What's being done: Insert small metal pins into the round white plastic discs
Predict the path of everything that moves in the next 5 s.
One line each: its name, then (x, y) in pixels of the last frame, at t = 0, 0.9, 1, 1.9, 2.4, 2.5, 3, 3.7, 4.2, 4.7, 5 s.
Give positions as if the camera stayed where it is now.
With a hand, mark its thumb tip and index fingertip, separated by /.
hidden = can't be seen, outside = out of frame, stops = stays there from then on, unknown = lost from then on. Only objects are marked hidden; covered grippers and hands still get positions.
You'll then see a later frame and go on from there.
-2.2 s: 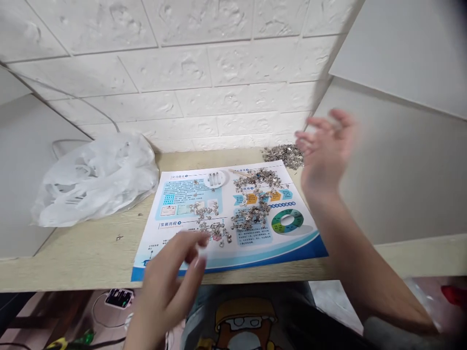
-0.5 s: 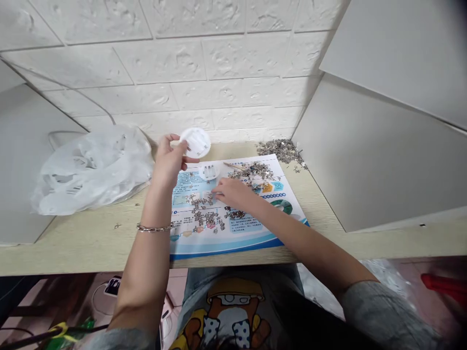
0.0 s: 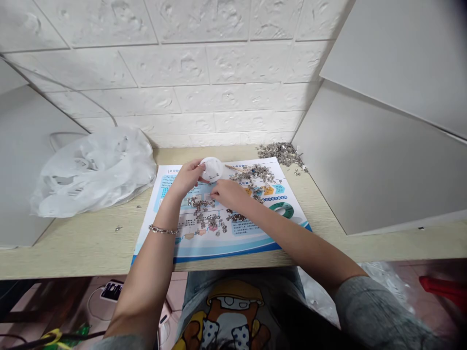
round white plastic disc: (212, 169) (207, 166) (208, 167) (209, 168) (210, 168) (209, 168) (217, 179) (223, 172) (226, 173) (225, 177) (229, 180)
left hand: (206, 167)/(212, 162) (199, 159)/(193, 151) (200, 160)/(193, 152) (202, 161)/(197, 153) (203, 162)/(199, 154) (204, 162)/(199, 154) (212, 177)/(219, 180) (223, 183)/(224, 182) (230, 177)/(230, 182) (229, 180)/(221, 159) (235, 181)/(235, 174)
right hand: (213, 195)/(216, 201) (216, 194)/(218, 199) (214, 197)/(217, 199) (217, 195)/(216, 200) (210, 202)/(211, 205) (209, 201)/(212, 205) (226, 172)/(224, 177) (226, 182)/(221, 184) (229, 175)/(228, 178) (235, 169)/(233, 172) (235, 172)/(233, 174)

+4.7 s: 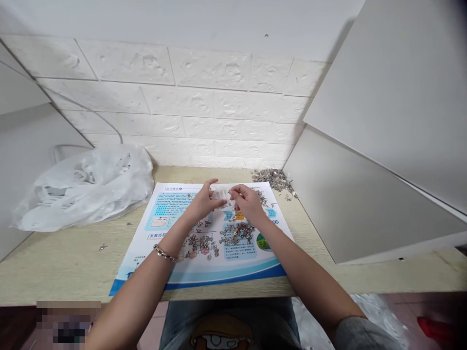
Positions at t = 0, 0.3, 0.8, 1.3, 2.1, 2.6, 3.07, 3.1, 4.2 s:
round white plastic disc: (223, 198) (227, 201) (230, 202) (230, 202) (228, 201) (230, 197) (220, 191) (223, 191) (237, 205)
left hand: (227, 201)/(220, 181) (232, 203)/(233, 196) (234, 210)/(236, 194) (234, 208)/(236, 195) (233, 207)/(237, 194) (226, 198)/(228, 188) (217, 190)/(219, 185) (218, 190)/(220, 186) (236, 204)/(238, 198)
right hand: (232, 192)/(230, 194) (232, 194)/(230, 196) (231, 196)/(231, 196) (232, 196)/(232, 197) (231, 199)/(228, 204) (244, 181)/(239, 181) (237, 190)/(238, 196) (237, 190)/(239, 196) (237, 185)/(238, 195)

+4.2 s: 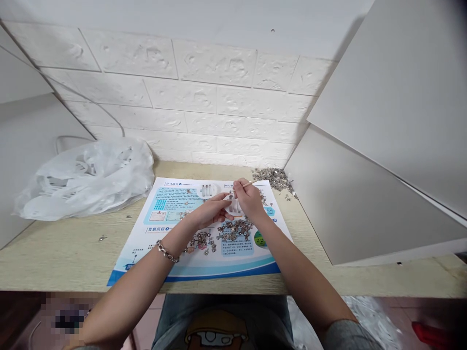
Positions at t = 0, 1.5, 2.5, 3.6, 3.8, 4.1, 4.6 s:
round white plastic disc: (235, 203) (235, 207) (237, 212) stops
thin wooden stick: (247, 184) (248, 193) (248, 195) stops
left hand: (234, 202)/(236, 196) (237, 209)/(238, 197) (241, 203)/(241, 198) (237, 205)/(239, 203) (236, 206)/(240, 203) (238, 207)/(241, 203) (240, 206)/(243, 202)
right hand: (235, 183)/(236, 193) (245, 181)/(241, 197) (247, 178)/(242, 197) (242, 182)/(241, 200) (241, 182)/(240, 201) (246, 181)/(243, 200) (250, 182)/(245, 202)

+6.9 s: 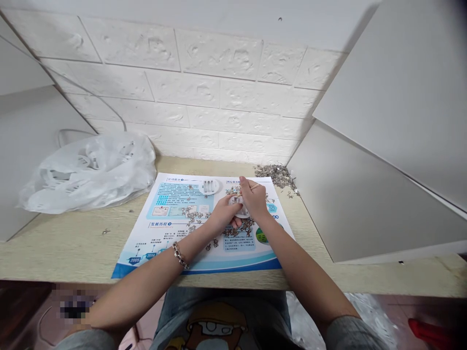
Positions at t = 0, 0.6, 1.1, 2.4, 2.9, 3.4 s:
thin wooden stick: (251, 188) (251, 189) (249, 189) (248, 190) (256, 188) (259, 181)
left hand: (245, 204)/(244, 199) (243, 205)/(244, 198) (240, 203)/(241, 194) (238, 203)/(240, 194) (236, 201)/(237, 188) (239, 199)/(238, 188)
right hand: (241, 178)/(244, 195) (243, 178)/(243, 195) (241, 178)/(245, 194) (231, 185)/(244, 198) (266, 173)/(251, 188) (257, 172)/(248, 184)

